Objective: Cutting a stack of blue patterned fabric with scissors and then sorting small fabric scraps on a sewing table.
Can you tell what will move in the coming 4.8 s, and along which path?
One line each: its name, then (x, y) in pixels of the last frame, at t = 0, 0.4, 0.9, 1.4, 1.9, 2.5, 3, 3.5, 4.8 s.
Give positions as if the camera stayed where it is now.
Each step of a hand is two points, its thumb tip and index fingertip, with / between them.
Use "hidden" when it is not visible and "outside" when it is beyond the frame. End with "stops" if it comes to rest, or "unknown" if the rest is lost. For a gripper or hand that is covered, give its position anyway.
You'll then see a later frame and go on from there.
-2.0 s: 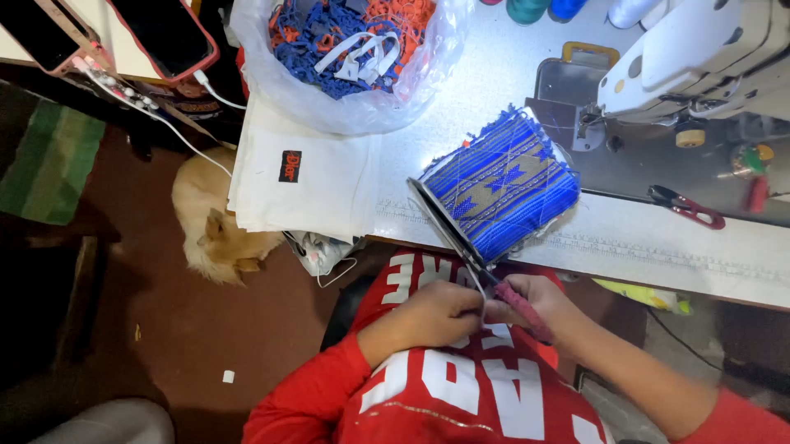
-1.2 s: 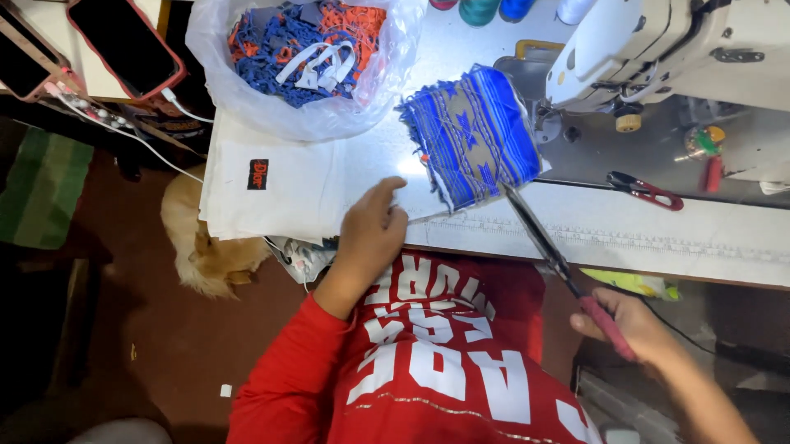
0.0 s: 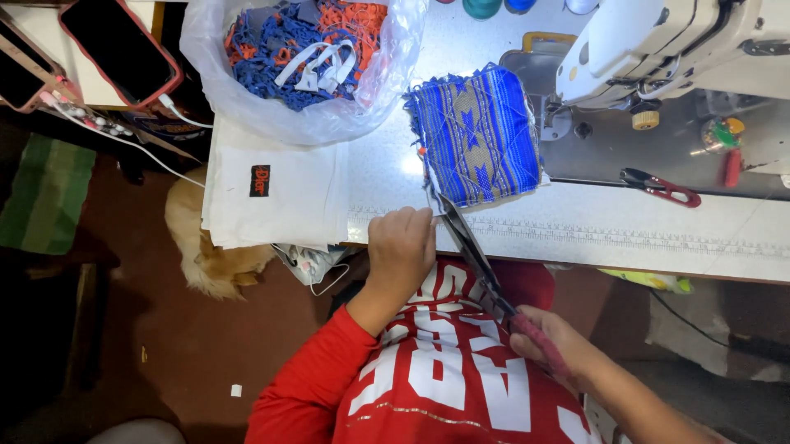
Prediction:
large scissors with pink handles: (494, 291) (497, 296) (504, 298) (501, 297) (491, 277) (493, 278) (497, 285) (495, 274) (489, 268)
blue patterned fabric stack: (476, 138) (473, 146) (470, 154) (471, 155) (470, 157) (469, 156) (466, 161) (467, 165) (461, 168)
white fabric edge trimmings: hidden hidden hidden hidden (441, 211) (445, 222) (436, 227) (434, 222) hidden
left hand: (431, 220)/(426, 229) (453, 235)/(444, 255) (452, 242)/(445, 258) (456, 246)/(449, 261) (462, 256)/(454, 268) (462, 259)/(453, 268) (440, 231)/(430, 212) (424, 220)/(422, 231) (413, 215)/(406, 213)
right hand: (508, 339)/(505, 336) (506, 356)/(519, 350) (509, 356)/(538, 352) (507, 356)/(534, 356) (503, 325)/(514, 326) (498, 326)/(523, 329) (505, 334)/(533, 335) (499, 318)/(523, 316) (496, 314)/(530, 311)

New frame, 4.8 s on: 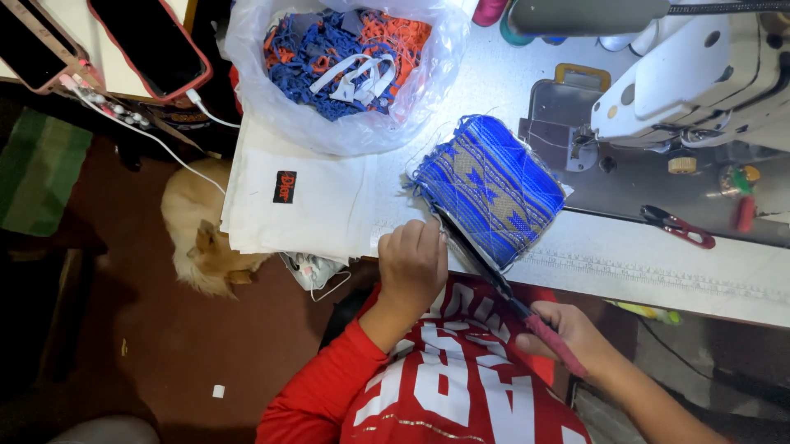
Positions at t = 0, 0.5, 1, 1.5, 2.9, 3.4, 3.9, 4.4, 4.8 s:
large scissors with pink handles: (509, 294) (496, 279) (490, 271) (485, 268) (484, 247) (508, 244) (513, 260) (521, 289) (504, 283)
blue patterned fabric stack: (489, 191) (486, 191) (484, 190) (482, 190) (513, 178) (513, 178) (513, 178) (505, 173) (496, 168)
white fabric edge trimmings: hidden hidden hidden hidden (400, 198) (440, 183) (442, 188) (428, 186) (418, 184)
left hand: (440, 236)/(434, 233) (434, 242)/(431, 255) (439, 247)/(439, 251) (437, 249)/(439, 253) (382, 204)/(386, 208) (448, 220)/(447, 196) (435, 153)/(439, 132) (406, 143)/(408, 160) (391, 190)/(399, 192)
right hand: (514, 340)/(547, 340) (505, 332)/(531, 325) (488, 318)/(515, 310) (486, 313)/(515, 310) (487, 281)/(515, 291) (520, 268)/(533, 287) (522, 284)/(542, 303) (537, 325)/(559, 333) (522, 335)/(544, 329)

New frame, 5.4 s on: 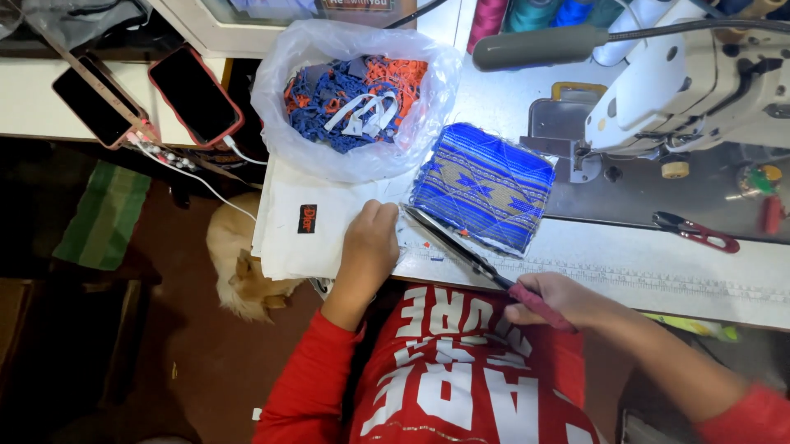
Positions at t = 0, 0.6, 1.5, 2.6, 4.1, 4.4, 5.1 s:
large scissors with pink handles: (486, 270) (481, 257) (538, 269) (544, 286) (560, 301) (572, 310) (584, 363)
blue patterned fabric stack: (483, 187) (484, 186) (512, 170) (512, 170) (524, 173) (500, 200) (517, 199)
white fabric edge trimmings: (401, 212) hidden hidden (344, 116) stops
left hand: (385, 221)/(393, 222) (386, 229)/(400, 232) (456, 271)/(450, 236) (412, 204)/(415, 187) (462, 163)/(463, 145) (451, 210)/(448, 190) (478, 254)/(461, 236)
right hand: (501, 312)/(530, 311) (487, 294)/(524, 297) (553, 317)/(573, 316) (557, 338)/(576, 334) (559, 360)/(584, 364) (576, 364)/(599, 373) (619, 431)/(604, 416)

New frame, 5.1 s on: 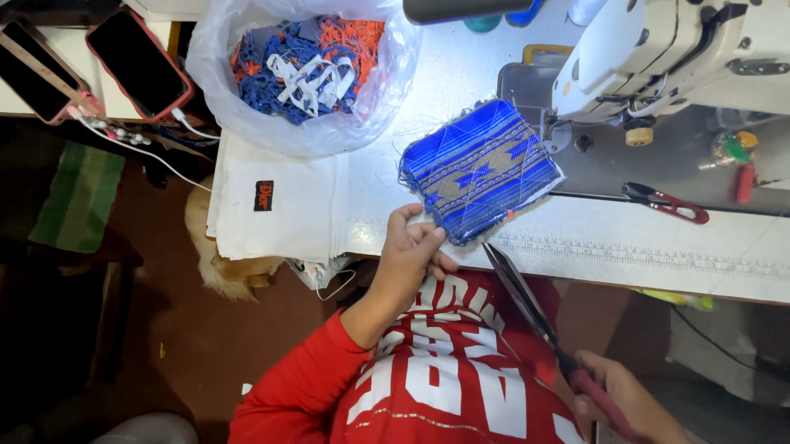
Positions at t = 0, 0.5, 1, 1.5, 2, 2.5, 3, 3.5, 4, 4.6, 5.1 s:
large scissors with pink handles: (551, 337) (545, 346) (568, 347) (558, 338) (538, 335) (528, 329) (527, 325) (527, 322) (511, 304) stops
left hand: (440, 229)/(425, 210) (446, 219)/(446, 222) (471, 241)/(465, 254) (475, 261)/(472, 273) (463, 266)/(459, 282) (464, 265)/(461, 280) (463, 269)/(460, 282) (453, 258)/(453, 272) (460, 262)/(454, 274) (458, 258)/(452, 273) (450, 255)/(440, 272)
right hand: (579, 403)/(568, 388) (573, 410)/(571, 399) (595, 406)/(596, 397) (588, 397)/(592, 384) (550, 384)/(560, 374) (536, 389)/(547, 374) (528, 374)/(555, 378) (530, 376)/(559, 368) (516, 355)/(537, 345) (513, 349)/(545, 348) (509, 348)/(546, 348)

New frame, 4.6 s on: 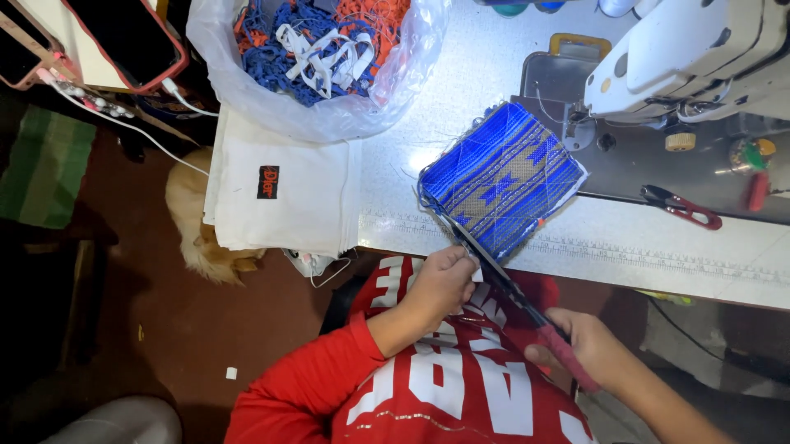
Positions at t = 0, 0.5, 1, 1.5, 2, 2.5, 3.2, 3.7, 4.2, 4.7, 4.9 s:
large scissors with pink handles: (525, 303) (522, 302) (519, 300) (499, 287) (476, 268) (476, 270) (467, 261) (457, 249) (521, 239) (546, 263) (557, 268)
thin white and blue fabric strip: (475, 273) (471, 265) (425, 206) (421, 208) (416, 204) (412, 203) (407, 194) (398, 194) hidden hidden hidden
left hand: (474, 259)/(468, 274) (468, 256)/(458, 274) (416, 239)/(431, 218) (417, 224)/(421, 235) (419, 227)/(419, 238) (414, 229)/(420, 239) (401, 222)/(405, 233) (398, 220)/(407, 229) (394, 210)/(414, 164) (341, 124)/(376, 127) (298, 48)/(308, 35)
right hand: (523, 350)/(556, 351) (519, 350)/(557, 351) (521, 349)/(559, 348) (500, 336)/(529, 332) (476, 317)/(497, 316) (470, 314)/(502, 321) (463, 305)/(483, 308) (456, 295)/(480, 305) (525, 291)/(548, 304) (554, 315)/(567, 324) (566, 328)/(573, 330)

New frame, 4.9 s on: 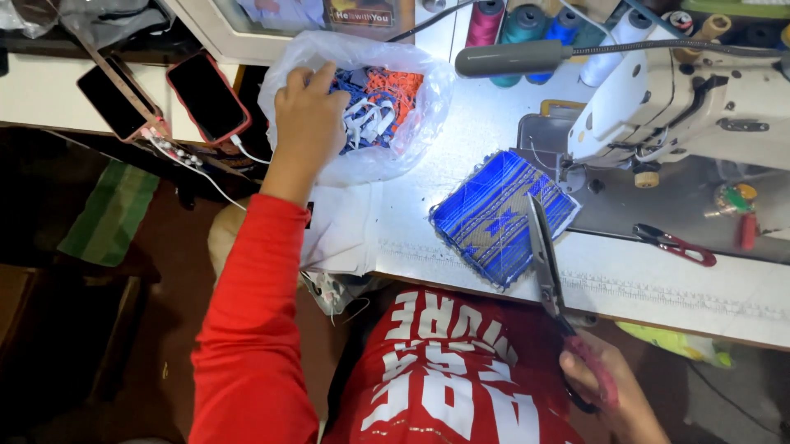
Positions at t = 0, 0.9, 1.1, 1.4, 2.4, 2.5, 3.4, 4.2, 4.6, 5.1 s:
large scissors with pink handles: (553, 301) (551, 304) (552, 305) (547, 307) (547, 316) (548, 312) (543, 317) (540, 317) (545, 318) (563, 312)
left hand: (332, 116)/(340, 106) (411, 199)/(410, 205) (414, 201)/(419, 206) (346, 128)/(348, 127) (381, 246)/(369, 209) (378, 242)/(373, 212) (420, 178)/(427, 185) (440, 253)/(434, 258) (358, 121)/(347, 130) (467, 238)/(467, 211)
right hand: (563, 358)/(573, 363) (556, 359)/(571, 365) (553, 363)/(569, 366) (541, 366)/(563, 368) (544, 378)/(563, 378) (543, 373)/(560, 371) (538, 379)/(559, 379) (535, 381)/(561, 382) (543, 384)/(556, 379) (558, 371)/(587, 380)

